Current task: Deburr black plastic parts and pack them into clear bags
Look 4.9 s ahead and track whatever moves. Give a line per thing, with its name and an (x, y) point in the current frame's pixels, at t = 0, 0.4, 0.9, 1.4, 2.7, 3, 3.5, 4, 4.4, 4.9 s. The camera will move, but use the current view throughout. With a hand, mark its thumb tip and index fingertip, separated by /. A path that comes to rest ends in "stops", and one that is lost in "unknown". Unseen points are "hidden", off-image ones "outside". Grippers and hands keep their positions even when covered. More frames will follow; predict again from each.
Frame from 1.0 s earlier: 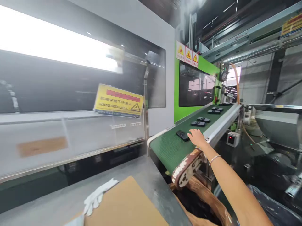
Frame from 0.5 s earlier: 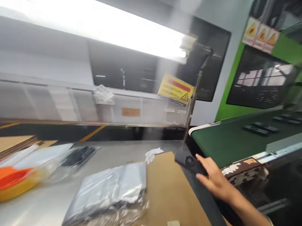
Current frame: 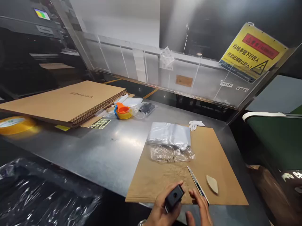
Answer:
black plastic housing: (174, 197) (166, 209) outside outside (175, 210) (166, 210) outside outside outside outside
beige wedge sponge: (212, 184) (212, 184) (212, 184) (212, 184) (212, 184) (205, 193) (182, 223) outside outside outside
left hand: (179, 205)/(181, 184) (170, 217)/(177, 199) outside outside (175, 225)/(178, 192) outside/(171, 195) outside outside outside outside
right hand: (191, 212)/(194, 192) (190, 200)/(187, 189) outside/(165, 221) outside/(169, 223) (174, 217)/(183, 192) (202, 187)/(200, 177) outside/(181, 201) outside outside/(164, 220) outside

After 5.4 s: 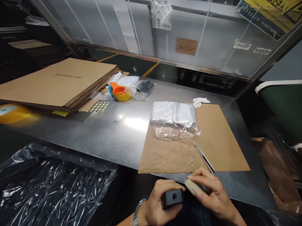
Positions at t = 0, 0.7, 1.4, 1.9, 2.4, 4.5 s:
black plastic housing: (173, 198) (170, 180) (174, 191) (173, 191) (171, 177) (175, 165)
beige wedge sponge: (194, 188) (183, 176) (175, 167) (178, 172) (172, 197) (212, 163)
left hand: (180, 210)/(181, 201) (167, 156)/(177, 166) (171, 161)/(181, 158) (174, 163)/(186, 168) (168, 158)/(178, 166) (169, 153)/(177, 157)

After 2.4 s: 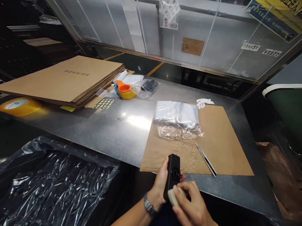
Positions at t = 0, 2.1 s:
black plastic housing: (173, 176) (178, 164)
beige wedge sponge: (174, 196) (214, 165)
left hand: (170, 157)/(180, 166) (171, 152)/(180, 156)
right hand: (180, 203)/(174, 187) (215, 164)/(218, 156)

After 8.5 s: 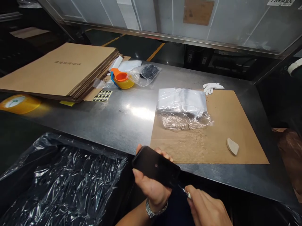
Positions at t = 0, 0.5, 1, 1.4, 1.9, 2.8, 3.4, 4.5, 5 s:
black plastic housing: (156, 167) (149, 177) (150, 183) (158, 166) (168, 165) (168, 167) (169, 168) (175, 169) (178, 169)
metal utility knife: (187, 194) (184, 195) (181, 196) (190, 183) (194, 189) stops
left hand: (135, 165)/(142, 146) (121, 192)/(124, 163) (123, 199)/(123, 171) (137, 164)/(143, 146) (157, 149)/(163, 139) (153, 152)/(160, 139) (156, 153)/(161, 141) (168, 149)/(172, 142) (172, 149)/(175, 142)

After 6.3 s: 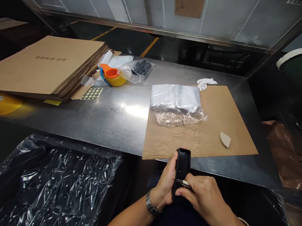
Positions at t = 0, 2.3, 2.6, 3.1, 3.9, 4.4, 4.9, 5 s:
black plastic housing: (182, 173) hidden hidden hidden (203, 181) (205, 169) (193, 176) (192, 179)
metal utility knife: (185, 183) hidden hidden hidden (235, 195) (240, 184) (223, 179) (211, 177)

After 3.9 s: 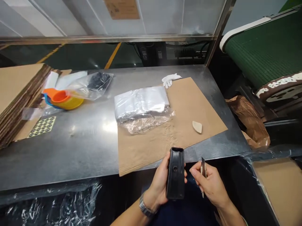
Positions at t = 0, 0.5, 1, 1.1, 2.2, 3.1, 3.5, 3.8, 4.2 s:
black plastic housing: (176, 173) (172, 162) (158, 174) (158, 178) (156, 182) (157, 183) stops
metal utility knife: (203, 175) (203, 163) (186, 166) (176, 169) (167, 175) (167, 174) (167, 174) (169, 165) (174, 167)
left hand: (170, 153)/(186, 166) (159, 151)/(176, 154) (151, 166)/(154, 153) (151, 172)/(155, 157) (154, 177)/(159, 163) (155, 180)/(160, 166) (155, 179)/(159, 167) (157, 184)/(161, 170) (157, 179)/(161, 169)
right hand: (190, 169)/(191, 177) (191, 160)/(188, 155) (187, 169)/(177, 161) (177, 172)/(171, 162) (168, 177)/(167, 166) (168, 176)/(165, 165) (169, 175)/(166, 165) (173, 166)/(170, 160) (166, 172)/(165, 169)

